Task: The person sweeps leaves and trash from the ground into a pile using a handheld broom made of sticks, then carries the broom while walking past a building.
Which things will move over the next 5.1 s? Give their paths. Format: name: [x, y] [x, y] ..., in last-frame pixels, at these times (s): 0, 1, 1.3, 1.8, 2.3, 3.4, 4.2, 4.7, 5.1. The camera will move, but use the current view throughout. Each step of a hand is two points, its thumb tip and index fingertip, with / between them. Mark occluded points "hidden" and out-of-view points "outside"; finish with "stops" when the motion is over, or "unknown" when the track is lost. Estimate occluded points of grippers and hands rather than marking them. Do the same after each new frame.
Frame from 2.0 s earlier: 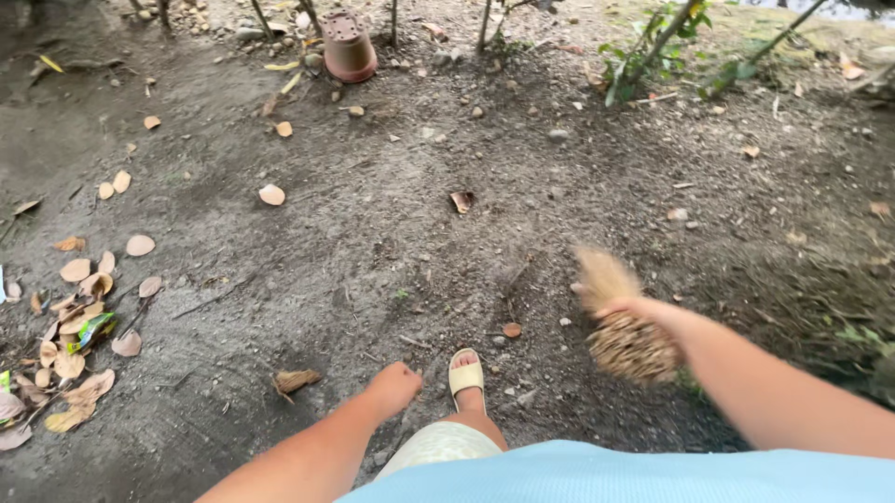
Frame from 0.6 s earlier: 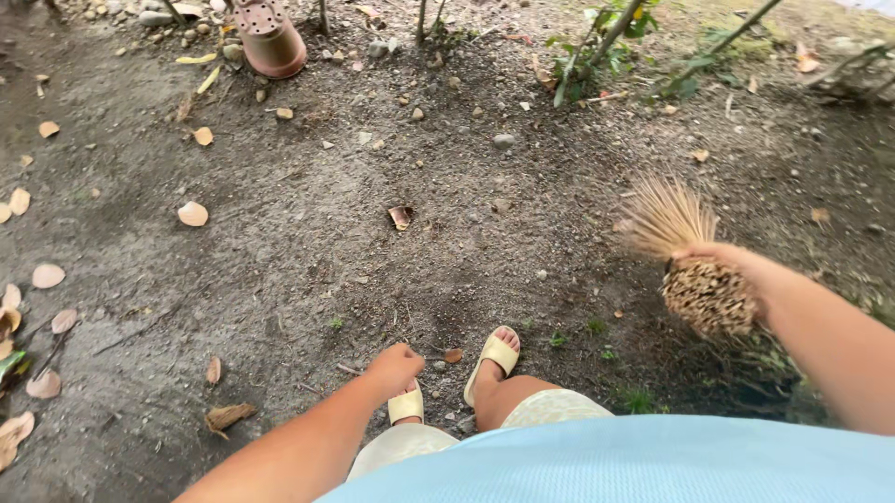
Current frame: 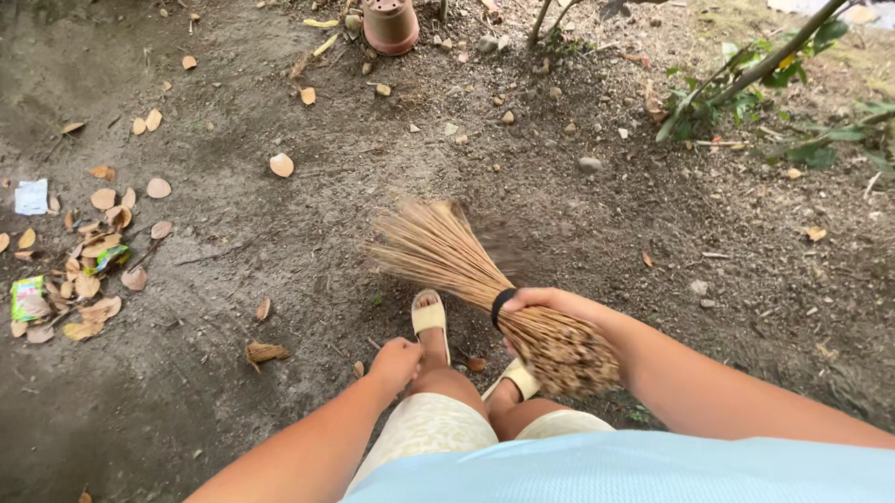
stick broom with black band: [501, 305] [270, 168] [250, 136] [396, 27] [423, 0] [462, 196] [318, 138] [437, 181] [333, 173]
left hand: [426, 342]/[424, 351] [271, 160]/[295, 176] [269, 124]/[266, 168] [391, 26]/[406, 32] [408, 8]/[421, 2] [448, 215]/[457, 197] [328, 145]/[346, 135] [412, 188]/[418, 172] [340, 164]/[353, 164]
right hand: [504, 297]/[496, 321] [247, 152]/[249, 182] [250, 113]/[253, 146] [378, 5]/[375, 32] outside [426, 158]/[450, 168] [340, 118]/[337, 141] [404, 161]/[425, 172] [347, 144]/[345, 166]

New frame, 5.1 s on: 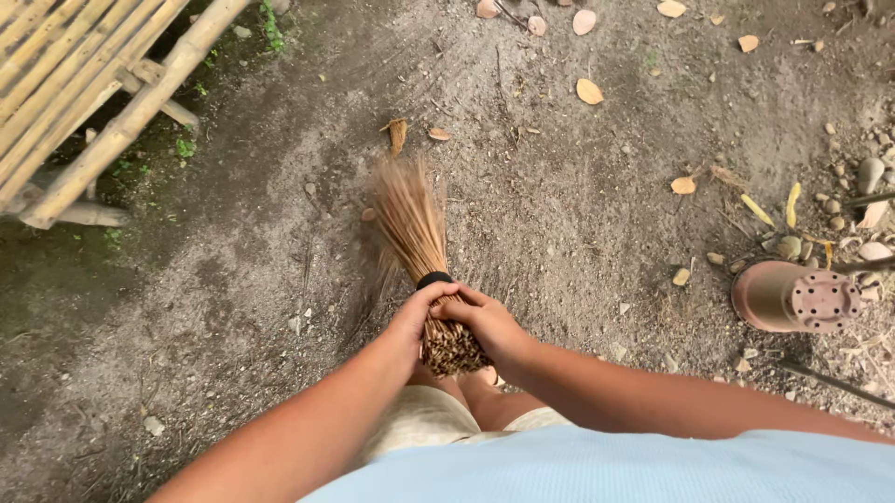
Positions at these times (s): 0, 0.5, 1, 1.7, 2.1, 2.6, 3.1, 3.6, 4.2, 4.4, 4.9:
stick broom with black band: [432, 281] [353, 256] [298, 157] [255, 42] [338, 10] outside outside outside outside outside outside
left hand: [451, 286]/[460, 295] [389, 250]/[393, 261] [323, 133]/[342, 154] [279, 31]/[297, 50] outside/[371, 5] outside outside outside outside outside outside
right hand: [442, 312]/[433, 298] [379, 259]/[370, 267] [301, 121]/[300, 146] [260, 7]/[258, 44] outside outside outside outside outside outside outside

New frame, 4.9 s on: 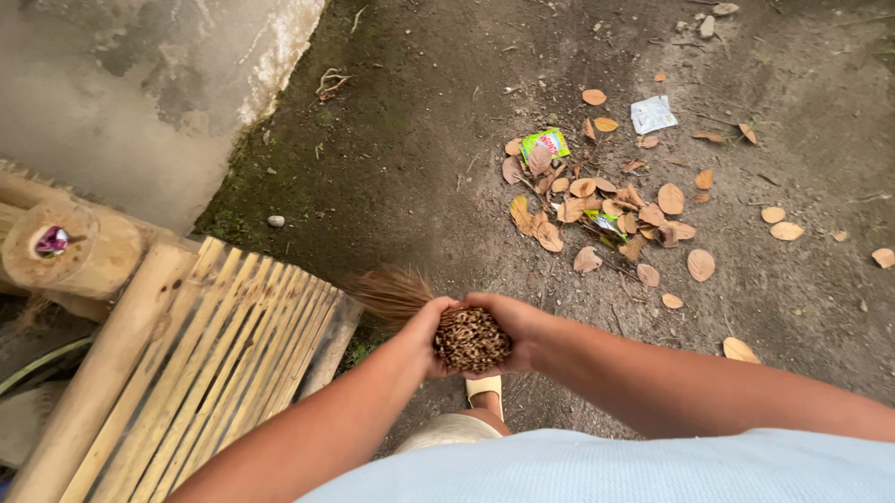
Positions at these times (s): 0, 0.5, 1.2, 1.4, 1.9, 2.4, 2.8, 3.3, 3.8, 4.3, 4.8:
stick broom with black band: [436, 320] [458, 294] [558, 326] [607, 370] outside outside [791, 379] [890, 295] outside outside [832, 251]
small crumpled green wrapper: [604, 222] [604, 222] [604, 222] [604, 222] [604, 222] [604, 222] [604, 222] [835, 146] [591, 185] stops
pile of dry brown leaves: [592, 203] [592, 203] [592, 203] [592, 203] [592, 203] [592, 203] [592, 203] [722, 164] [735, 138] [735, 138] [751, 125]
left hand: [460, 301]/[474, 318] [453, 294]/[475, 317] [557, 296]/[583, 325] [626, 345]/[643, 378] outside outside [785, 343]/[771, 353] outside/[845, 305] outside [818, 202]/[796, 217] [766, 227]/[743, 243]
right hand: [463, 302]/[450, 323] [454, 314]/[456, 316] [600, 275]/[564, 288] [678, 334]/[642, 342] outside outside [824, 356]/[789, 347] outside outside outside/[869, 409] [853, 268]/[799, 275]

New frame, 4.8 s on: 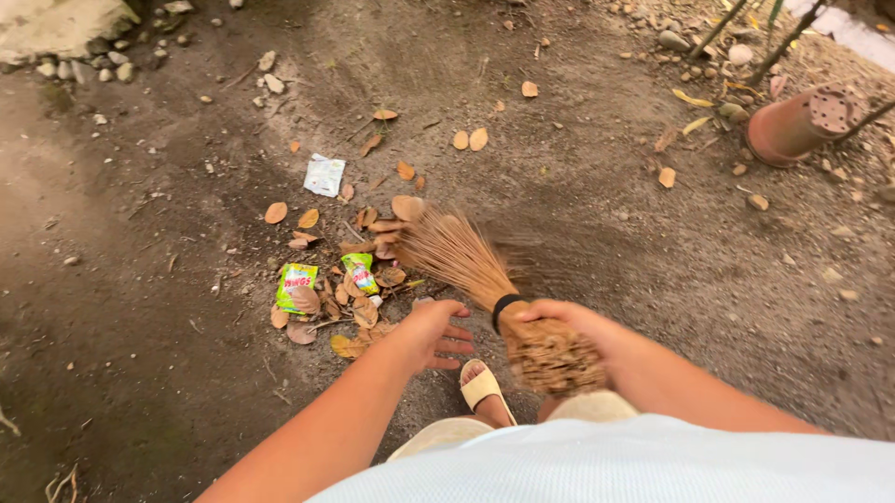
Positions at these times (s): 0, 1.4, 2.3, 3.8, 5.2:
stick broom with black band: [505, 309] [795, 142] [745, 18] outside outside
left hand: [460, 306]/[466, 314] [660, 146]/[657, 162] [563, 82]/[565, 98] [784, 18]/[782, 30] [632, 52]/[635, 62]
right hand: [527, 316]/[513, 342] [826, 139]/[792, 164] [742, 17]/[735, 49] outside outside

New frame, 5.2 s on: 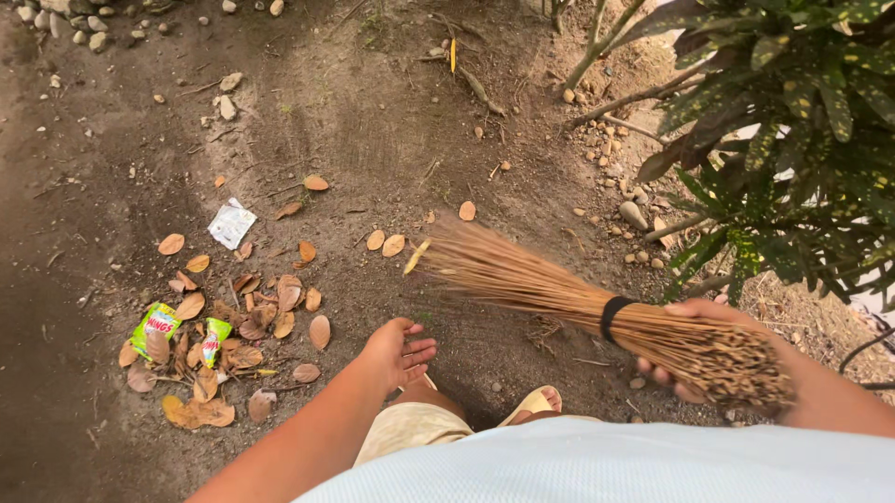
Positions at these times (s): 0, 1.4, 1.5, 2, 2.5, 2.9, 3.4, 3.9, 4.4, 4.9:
stick broom with black band: [613, 317] [387, 225] [418, 197] [297, 223] [292, 109] outside [166, 108] [11, 54] [28, 4] outside
white sachet wrapper: [231, 224] [231, 224] [231, 224] [231, 224] [231, 224] [231, 224] [231, 224] [2, 159] [56, 174] [5, 153]
left hand: [411, 325]/[421, 329] [272, 328]/[291, 328] [260, 337]/[278, 337] [224, 345]/[242, 347] [255, 222]/[271, 226] [241, 192]/[257, 197] [124, 232]/[145, 234] [88, 224]/[112, 223] [80, 256]/[102, 256] [75, 200]/[98, 201]
right hand: [670, 307]/[639, 336] [430, 204]/[427, 229] [441, 181]/[440, 204] [283, 230]/[288, 249] [307, 69]/[315, 114] outside/[312, 1] [157, 111]/[173, 130] outside/[29, 49] outside/[43, 13] outside

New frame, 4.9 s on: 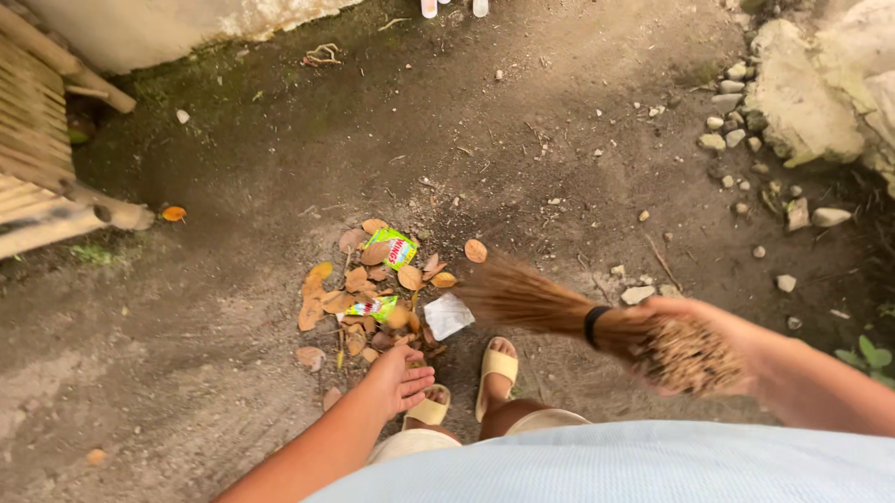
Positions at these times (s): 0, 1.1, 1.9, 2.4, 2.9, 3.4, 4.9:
stick broom with black band: [597, 327] [522, 308] [456, 228] [429, 230] [342, 172] [347, 119] [76, 10]
large green Wings wrapper: [392, 247] [392, 247] [392, 247] [275, 354] [290, 333] [290, 289] [269, 278]
white sachet wrapper: [447, 316] [432, 345] [430, 321] [430, 321] [430, 321] [430, 321] hidden
pile of dry brown leaves: [375, 300] [364, 313] [344, 336] [290, 358] [309, 345] [293, 283] [254, 275]
left hand: [415, 352]/[423, 357] [419, 368]/[428, 367] [364, 441]/[376, 435] [320, 405]/[330, 399] [305, 443]/[318, 434] [335, 334]/[342, 332] [263, 239]/[270, 237]
right hand: [646, 300]/[608, 338] [551, 274]/[545, 318] [444, 246]/[467, 241] [402, 225]/[432, 229] [340, 180]/[372, 183] [320, 105]/[358, 131] outside/[101, 7]

